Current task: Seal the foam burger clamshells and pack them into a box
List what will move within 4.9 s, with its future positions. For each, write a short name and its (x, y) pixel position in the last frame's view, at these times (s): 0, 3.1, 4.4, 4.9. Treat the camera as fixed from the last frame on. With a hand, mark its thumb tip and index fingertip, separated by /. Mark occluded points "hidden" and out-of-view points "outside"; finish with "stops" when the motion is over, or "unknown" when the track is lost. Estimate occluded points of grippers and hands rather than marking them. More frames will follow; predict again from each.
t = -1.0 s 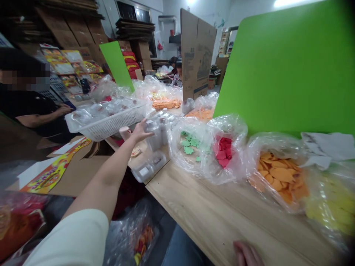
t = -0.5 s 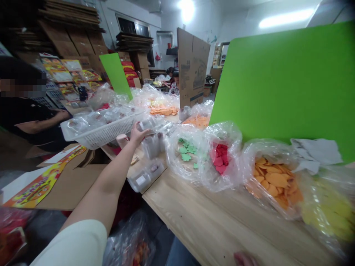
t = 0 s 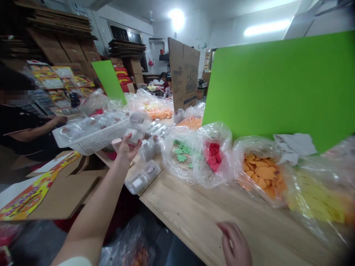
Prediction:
stack of clear clamshells: (136, 129) (196, 210) (234, 223) (234, 223)
left hand: (133, 136)/(134, 134) (197, 207)/(194, 199) (259, 256)/(245, 225) outside/(291, 254)
right hand: (217, 228)/(213, 221) (202, 217)/(209, 198) outside outside

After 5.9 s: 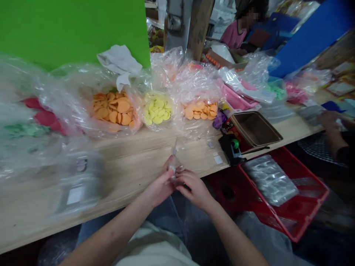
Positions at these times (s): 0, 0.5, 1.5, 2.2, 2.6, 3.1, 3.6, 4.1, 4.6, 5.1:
stack of clear clamshells: (79, 182) (79, 182) (58, 198) (66, 189) (55, 189) (69, 185) (71, 179) (76, 187) (61, 194) (78, 185)
clear labeled clamshell: (177, 168) (196, 156) (201, 154) stops
clear labeled clamshell: (172, 166) (169, 163) (186, 157) stops
clear labeled clamshell: hidden hidden hidden (90, 171) (166, 159) (170, 158) stops
left hand: (173, 169)/(177, 160) (169, 163)/(172, 162) outside (26, 235)/(25, 213) (38, 227)/(44, 219) (144, 191)/(150, 181) (74, 215)/(64, 192) (37, 232)/(25, 207) (49, 237)/(0, 229) (46, 233)/(54, 221)
right hand: (176, 190)/(173, 183) (205, 171)/(201, 168) (46, 216)/(49, 207) (77, 196)/(72, 197) (164, 178)/(161, 175) (177, 181)/(171, 171) (80, 220)/(78, 205) (55, 229)/(60, 220) (53, 222)/(43, 223) (122, 185)/(123, 181)

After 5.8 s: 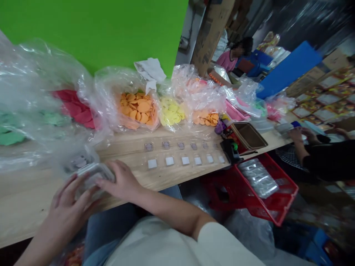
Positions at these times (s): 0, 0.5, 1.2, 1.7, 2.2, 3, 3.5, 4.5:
stack of clear clamshells: (86, 170) outside outside outside outside outside outside outside
clear labeled clamshell: hidden hidden (42, 189) (126, 158) (126, 163) stops
clear labeled clamshell: hidden hidden hidden hidden (57, 193) (96, 171) (46, 196) (46, 196)
clear labeled clamshell: hidden hidden outside (62, 189) (49, 196) (54, 192) (52, 190) outside
left hand: (98, 200)/(98, 184) outside outside (39, 195)/(60, 185) (33, 198)/(60, 183) (51, 191)/(33, 184) outside outside
right hand: (99, 184)/(105, 167) outside outside (108, 176)/(105, 176) (71, 203)/(66, 204) (91, 204)/(88, 188) (32, 232)/(33, 212) outside

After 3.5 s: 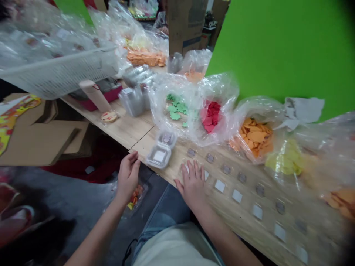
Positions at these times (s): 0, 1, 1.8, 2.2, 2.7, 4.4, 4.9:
stack of clear clamshells: (163, 149) (135, 140) (126, 131) (119, 126) hidden hidden hidden
clear labeled clamshell: (188, 160) (171, 153) (189, 161) stops
clear labeled clamshell: hidden hidden (156, 147) (173, 156) stops
clear labeled clamshell: hidden hidden hidden (142, 137) (145, 147) (157, 150) (157, 150)
left hand: (141, 161)/(139, 152) (133, 159)/(138, 156) (123, 145)/(124, 145) (135, 141)/(142, 144) unknown
right hand: (174, 177)/(178, 166) (161, 165)/(160, 162) (148, 162)/(145, 159) (150, 169)/(151, 165) (134, 153)/(139, 143) (172, 176)/(167, 174) (184, 191)/(178, 184)

